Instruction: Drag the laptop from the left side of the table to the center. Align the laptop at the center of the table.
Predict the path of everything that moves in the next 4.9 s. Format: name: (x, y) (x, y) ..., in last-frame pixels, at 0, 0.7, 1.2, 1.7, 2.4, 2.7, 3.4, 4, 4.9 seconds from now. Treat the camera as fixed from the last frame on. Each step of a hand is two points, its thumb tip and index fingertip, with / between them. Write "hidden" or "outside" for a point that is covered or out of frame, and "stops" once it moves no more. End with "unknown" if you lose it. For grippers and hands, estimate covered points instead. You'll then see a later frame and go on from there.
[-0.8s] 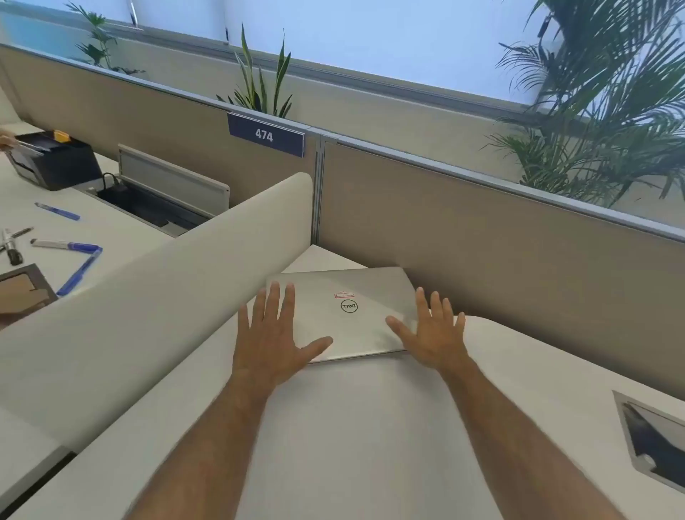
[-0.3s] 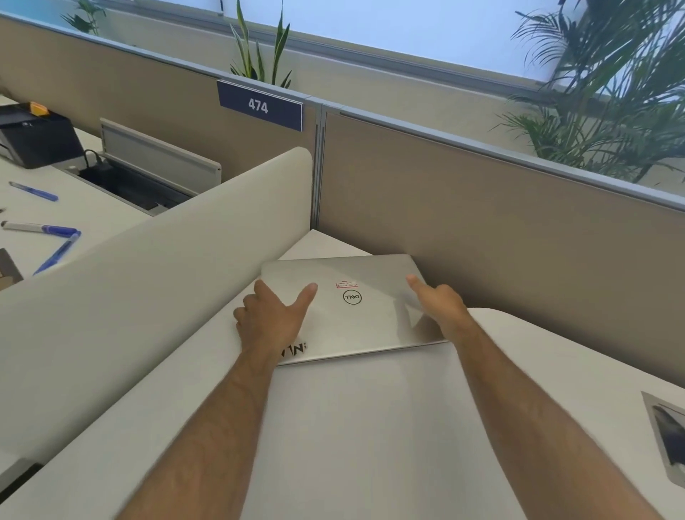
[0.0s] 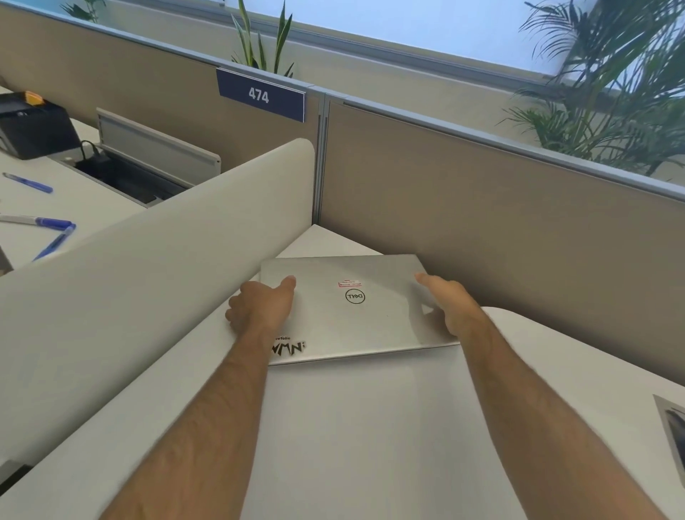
silver Dell laptop: (352, 302) (363, 330) (388, 379) (423, 464) outside outside outside outside outside
left hand: (289, 276)/(254, 295) (299, 308)/(250, 320) (309, 353)/(256, 361) (326, 437)/(267, 436) outside outside outside outside outside
right hand: (415, 275)/(422, 290) (421, 303)/(445, 322) (457, 345)/(487, 369) (507, 414)/(546, 433) outside outside outside outside outside

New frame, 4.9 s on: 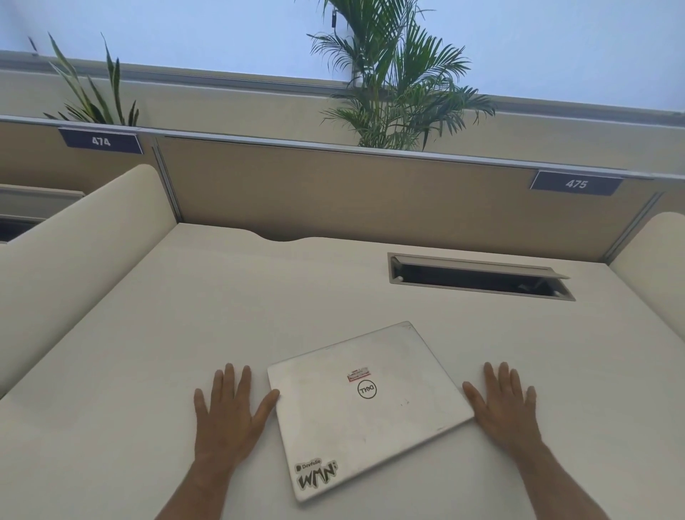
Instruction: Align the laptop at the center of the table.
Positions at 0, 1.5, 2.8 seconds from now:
silver Dell laptop: (366, 397) (361, 386) (368, 344)
left hand: (270, 395)/(243, 365) (296, 372)/(284, 377) (307, 325)/(303, 323)
right hand: (469, 389)/(490, 368) (417, 373)/(432, 378) (417, 350)/(439, 355)

